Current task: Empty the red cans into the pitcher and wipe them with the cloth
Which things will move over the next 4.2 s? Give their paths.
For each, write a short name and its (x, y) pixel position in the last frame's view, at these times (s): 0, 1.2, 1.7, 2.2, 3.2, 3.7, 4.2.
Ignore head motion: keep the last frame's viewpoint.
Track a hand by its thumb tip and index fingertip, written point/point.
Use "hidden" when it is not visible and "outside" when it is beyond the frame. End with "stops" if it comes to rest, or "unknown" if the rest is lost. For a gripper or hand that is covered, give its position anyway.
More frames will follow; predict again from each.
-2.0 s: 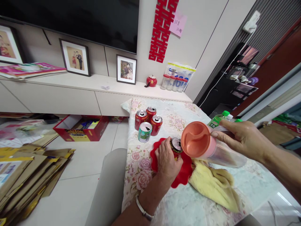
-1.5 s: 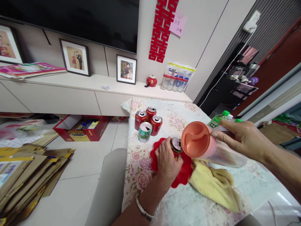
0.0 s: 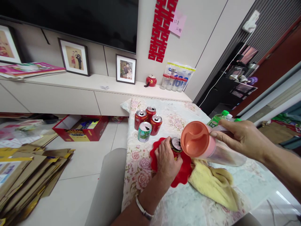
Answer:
clear pitcher with orange lid: (213, 145) (212, 145) (212, 145) (208, 144) (200, 130) stops
yellow cloth: (214, 183) (214, 183) (214, 183) (214, 183) (214, 183) (214, 183) (208, 178)
right hand: (211, 135)/(225, 138) (211, 135)/(224, 138) (211, 135)/(225, 138) (215, 132)/(225, 140) (221, 125)/(222, 136) (222, 133)/(218, 132) (209, 176)/(207, 165)

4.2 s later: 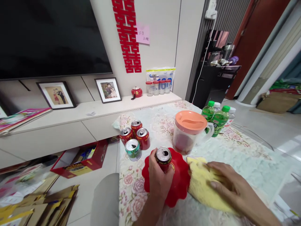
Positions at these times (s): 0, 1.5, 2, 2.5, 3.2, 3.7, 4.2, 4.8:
yellow cloth: (207, 184) (232, 176) (222, 177) (215, 177) (213, 171) (210, 168) (187, 161) (184, 161)
left hand: (167, 164)/(156, 149) (172, 164)/(159, 149) (171, 164)/(159, 149) (171, 163)/(159, 149) (171, 163)/(159, 150) (172, 164)/(160, 150) (177, 165)/(163, 150) (174, 166)/(163, 150)
right hand: (209, 181)/(205, 167) (240, 168)/(231, 161) unknown

